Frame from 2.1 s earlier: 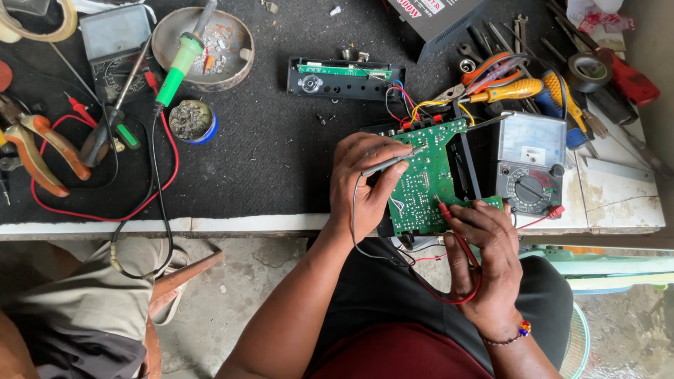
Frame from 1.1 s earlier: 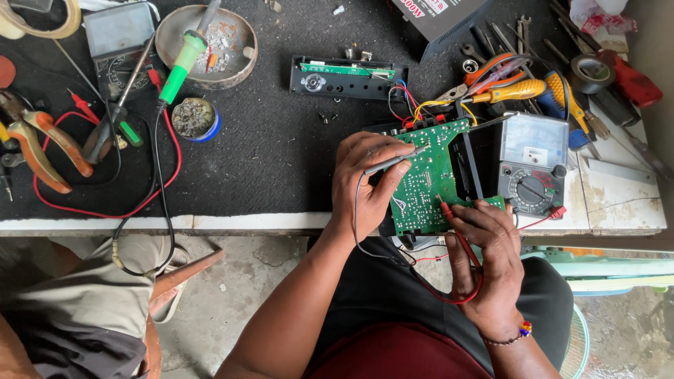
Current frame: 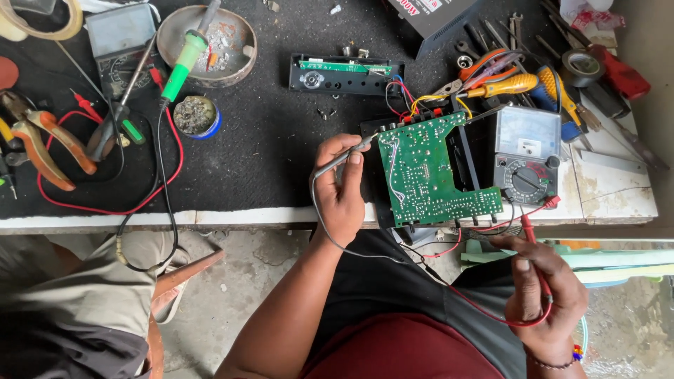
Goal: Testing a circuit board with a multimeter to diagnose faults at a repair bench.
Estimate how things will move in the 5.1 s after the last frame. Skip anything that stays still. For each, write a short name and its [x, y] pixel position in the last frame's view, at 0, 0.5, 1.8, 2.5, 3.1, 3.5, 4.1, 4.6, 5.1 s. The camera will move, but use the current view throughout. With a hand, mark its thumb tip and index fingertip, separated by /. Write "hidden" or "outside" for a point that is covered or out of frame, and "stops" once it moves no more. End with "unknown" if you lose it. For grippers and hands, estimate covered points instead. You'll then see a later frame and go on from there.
green circuit board: [427, 173] [427, 173] [432, 174] [444, 172] [441, 178] [440, 178] [440, 178] [441, 178] [442, 183]
grey multimeter probe: [341, 158] [344, 168] [352, 159] [353, 172] stops
red multimeter probe: [534, 253] [435, 315] [526, 197] [532, 192] [532, 225] [531, 225] [531, 226] [530, 227] [519, 221]
left hand: [353, 156]/[358, 143] [361, 161]/[366, 142] [378, 162]/[378, 133] [387, 173]/[382, 152] [384, 172]/[377, 158] stops
right hand: [525, 258]/[514, 253] [406, 323]/[401, 306] [468, 241]/[505, 195] [519, 216]/[519, 211] [511, 202]/[506, 225] [511, 203]/[506, 226] [509, 202]/[502, 223] [506, 205]/[503, 224] [502, 225]/[481, 193]

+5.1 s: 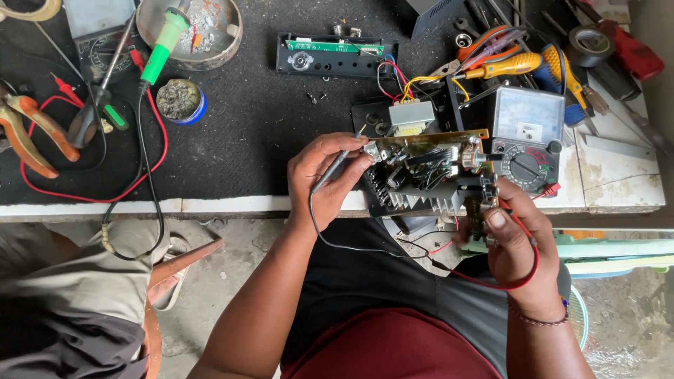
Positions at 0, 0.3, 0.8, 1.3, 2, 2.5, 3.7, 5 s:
green circuit board: [430, 172] [432, 175] [420, 193] [405, 191] [408, 189] stops
grey multimeter probe: [336, 163] [336, 167] [337, 166] [342, 168] [344, 171] [359, 195] [362, 187] [360, 187]
red multimeter probe: [510, 211] [513, 212] [488, 235] [442, 247] [437, 243] [442, 242] [453, 245] [441, 244]
left hand: [370, 161]/[359, 147] [374, 164]/[363, 148] [370, 162]/[363, 147] [369, 162]/[368, 148] [370, 160]/[373, 151] [397, 202]/[395, 182] [391, 204]/[393, 200] [392, 204]/[394, 201]
right hand: [490, 215]/[471, 181] [495, 221]/[476, 180] [457, 260]/[450, 205] [427, 259]/[414, 233] [423, 249]/[412, 231] [423, 257]/[420, 232] [436, 245]/[433, 235] [427, 244]/[423, 233]

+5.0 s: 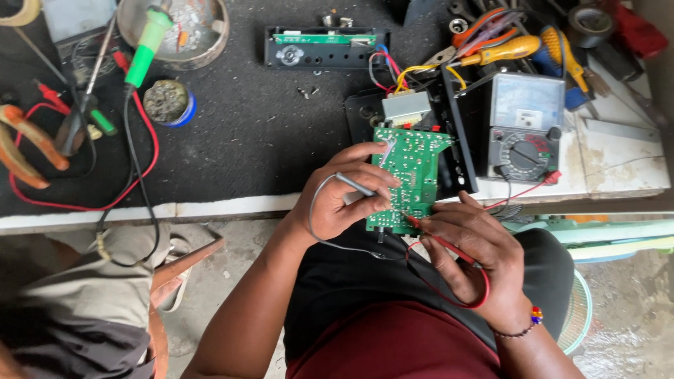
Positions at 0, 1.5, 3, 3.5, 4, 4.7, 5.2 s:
grey multimeter probe: [355, 185] [356, 184] [353, 180] [354, 177] [347, 183] [339, 194] [331, 183]
red multimeter probe: [440, 240] [443, 236] [461, 222] [467, 216] [472, 214] [479, 218] [482, 224]
left hand: [388, 202]/[391, 197] [388, 200]/[390, 198] [387, 193]/[391, 189] [389, 186]/[393, 181] [385, 194]/[388, 186] [378, 208]/[383, 194] [365, 197]/[371, 188]
right hand: [426, 241]/[421, 229] [427, 238]/[423, 224] [450, 227]/[436, 218] [431, 242]/[446, 209] [439, 244]/[449, 209] [453, 248]/[459, 217] [454, 257]/[459, 222]

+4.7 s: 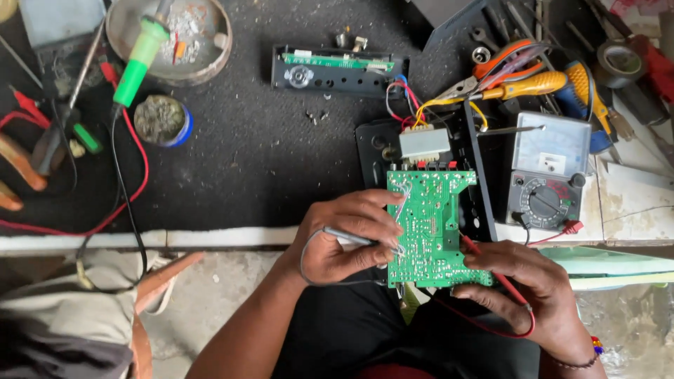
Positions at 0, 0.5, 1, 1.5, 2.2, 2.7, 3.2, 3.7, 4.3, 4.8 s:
green circuit board: [428, 230] [429, 238] [427, 222] [423, 210] [423, 217] [417, 216] [413, 197] [415, 201] [415, 196] [414, 195]
grey multimeter probe: [350, 236] [342, 223] [337, 219] [339, 214] [345, 223] [325, 217] [330, 212] [337, 218] [355, 214] [343, 204]
red multimeter probe: [492, 270] [495, 278] [494, 266] [480, 255] [471, 258] [470, 266] [463, 243] [479, 244] [461, 271] [459, 272]
left hand: [390, 256]/[397, 241] [377, 243]/[385, 233] [372, 237]/[380, 226] [373, 230]/[384, 221] [385, 237]/[393, 227] [356, 232]/[369, 223] [362, 222]/[374, 216] [376, 223]/[382, 213] [392, 223]/[394, 213] [380, 210]/[385, 201]
right hand: [462, 296]/[471, 266] [462, 308]/[471, 272] [461, 297]/[473, 261] [447, 276]/[458, 245] [431, 283]/[455, 250] [438, 276]/[451, 262] [441, 256]/[445, 234] [447, 266]/[461, 236] [452, 283]/[448, 254] [447, 282]/[447, 256]

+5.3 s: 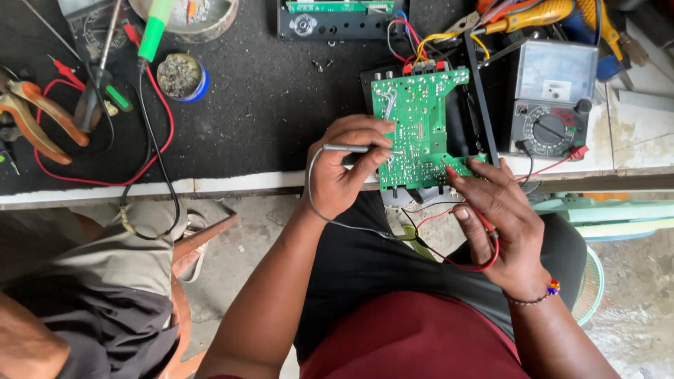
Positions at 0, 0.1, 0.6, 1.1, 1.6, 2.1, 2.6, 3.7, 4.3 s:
grey multimeter probe: [348, 148] [347, 146] [355, 150] [360, 154] stops
red multimeter probe: [470, 198] [471, 195] [469, 201] [453, 201] [447, 200] [443, 199] [442, 198] [445, 198] [451, 197]
left hand: [385, 148]/[386, 142] [384, 150]/[387, 144] [390, 158]/[393, 158] [395, 159]/[396, 157] stops
right hand: [462, 211]/[454, 185] [463, 210]/[458, 185] [462, 208]/[453, 188] [449, 208]/[444, 189] [442, 210]/[437, 189] [439, 207]/[432, 186] [437, 207]/[431, 186] [441, 207]/[434, 186] [447, 206]/[441, 185]

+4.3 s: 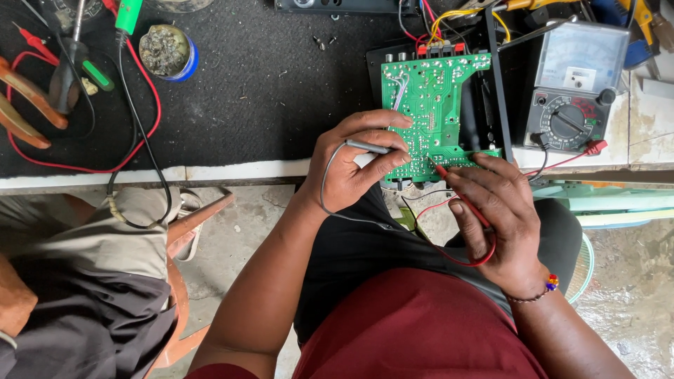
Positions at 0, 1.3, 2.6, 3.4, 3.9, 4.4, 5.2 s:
red multimeter probe: [461, 195] [460, 195] [479, 210] [453, 214] stops
right hand: [456, 204]/[451, 181] [456, 204]/[447, 180] [465, 221]/[466, 188] [441, 225]/[431, 202] stops

